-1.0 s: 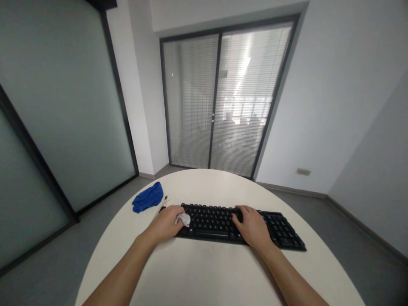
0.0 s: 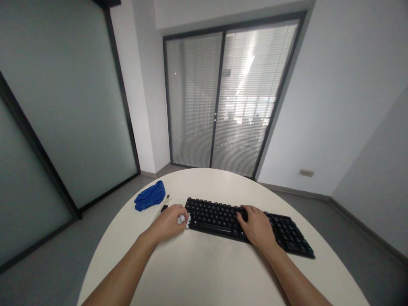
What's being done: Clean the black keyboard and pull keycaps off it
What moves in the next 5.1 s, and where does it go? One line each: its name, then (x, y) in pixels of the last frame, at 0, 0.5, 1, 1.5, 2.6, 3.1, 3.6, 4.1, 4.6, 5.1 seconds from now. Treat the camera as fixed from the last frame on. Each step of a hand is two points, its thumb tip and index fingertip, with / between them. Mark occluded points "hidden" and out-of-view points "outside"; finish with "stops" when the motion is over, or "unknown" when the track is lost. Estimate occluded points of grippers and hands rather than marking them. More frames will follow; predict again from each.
crumpled white wipe: (184, 219) (185, 220) (193, 222) (197, 226) (206, 226) (224, 229) (214, 229) (201, 217) (204, 216) (209, 218)
left hand: (182, 222)/(187, 222) (183, 222)/(189, 222) (190, 225)/(197, 225) (194, 227)/(201, 229) (205, 229)/(210, 228) (221, 241)/(229, 235) (209, 235)/(214, 236) (196, 223)/(203, 223) (201, 225)/(211, 223) (206, 228)/(214, 225)

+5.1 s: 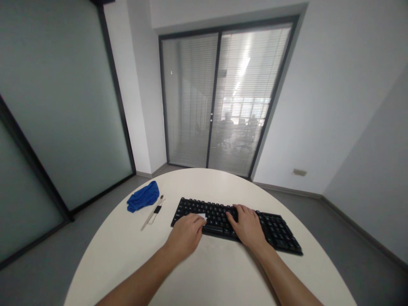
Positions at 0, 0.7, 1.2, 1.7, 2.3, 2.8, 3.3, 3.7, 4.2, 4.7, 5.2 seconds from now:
crumpled white wipe: (202, 218) (202, 218) (193, 214) (190, 213) (176, 216) (179, 212) (185, 211) (185, 212) (179, 217) (179, 212) (176, 218)
left hand: (199, 227)/(207, 225) (197, 229)/(206, 225) (188, 220)/(196, 218) (185, 218)/(193, 217) (176, 215)/(183, 212) (173, 216)/(181, 214) (181, 217)/(191, 216) (179, 217)/(189, 217) (174, 218)/(180, 218) (175, 219)/(184, 215) (168, 219)/(178, 219)
right hand: (230, 213)/(233, 206) (230, 212)/(233, 206) (230, 212)/(233, 205) (216, 228)/(212, 215) stops

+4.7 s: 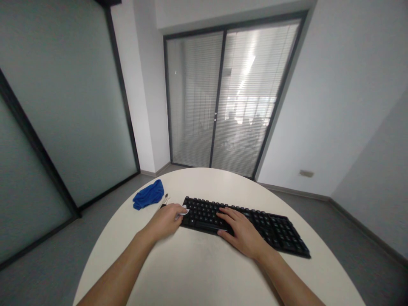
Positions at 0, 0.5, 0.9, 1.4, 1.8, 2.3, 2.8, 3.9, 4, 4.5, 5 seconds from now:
crumpled white wipe: (184, 211) (180, 216) (186, 208) (185, 205) (186, 205) (190, 207) (186, 209) (190, 209) stops
left hand: (179, 217)/(188, 214) (173, 217)/(182, 218) (181, 214)/(191, 207) (178, 209)/(188, 202) (178, 210)/(190, 205) (182, 211)/(193, 206) (181, 209)/(191, 207) (187, 210)/(195, 209) (188, 211)/(196, 211) (187, 217)/(197, 219) (186, 215)/(195, 216)

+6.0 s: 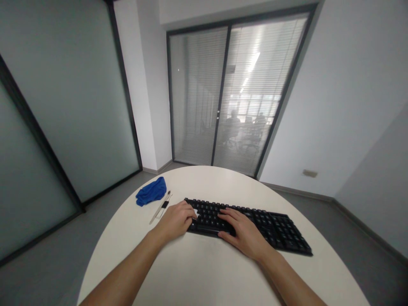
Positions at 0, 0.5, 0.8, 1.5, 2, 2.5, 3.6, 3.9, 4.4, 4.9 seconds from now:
crumpled white wipe: (194, 213) (197, 215) (196, 215) (195, 215) (199, 218) (206, 223) (197, 212) (199, 216) (197, 209) (198, 210)
left hand: (190, 218)/(197, 221) (192, 220)/(200, 225) (191, 219)/(198, 223) (189, 217)/(197, 220) (192, 221)/(201, 223) (199, 230)/(210, 233) (194, 214)/(204, 211) (196, 218)/(206, 217) (192, 212)/(204, 207) (196, 217)/(207, 215)

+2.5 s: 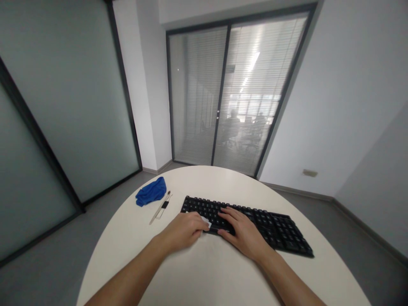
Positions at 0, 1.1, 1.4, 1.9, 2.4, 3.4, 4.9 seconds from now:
crumpled white wipe: (206, 224) (197, 212) (199, 216) (197, 209) (198, 210) (196, 211) (200, 214)
left hand: (199, 230)/(210, 233) (194, 214)/(204, 211) (196, 218)/(206, 217) (192, 212)/(204, 207) (196, 217)/(206, 215) (192, 215)/(202, 212) (193, 220)/(206, 209)
right hand: (221, 231)/(218, 215) (221, 231)/(219, 215) (221, 231)/(218, 215) (221, 231)/(219, 215) (222, 232)/(218, 216) (223, 236)/(218, 220) (223, 240)/(218, 222)

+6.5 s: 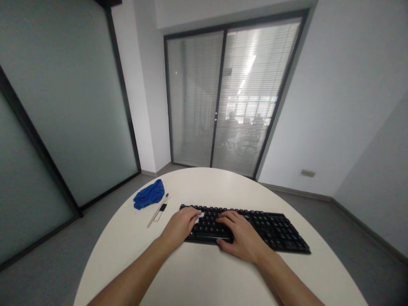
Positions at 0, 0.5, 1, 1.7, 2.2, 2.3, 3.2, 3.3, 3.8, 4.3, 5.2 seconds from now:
crumpled white wipe: (199, 217) (193, 211) (191, 208) (193, 211) (198, 211) (198, 211) (202, 211) (203, 214) (203, 215) (203, 217) (200, 219)
left hand: (195, 217)/(202, 215) (191, 211)/(197, 207) (190, 207)/(196, 203) (192, 213)/(195, 214) (197, 210)/(202, 208) (197, 210)/(202, 209) (200, 211)/(206, 208) (201, 214)/(208, 210) (201, 217)/(207, 217) (198, 219)/(203, 219) (197, 221)/(203, 219)

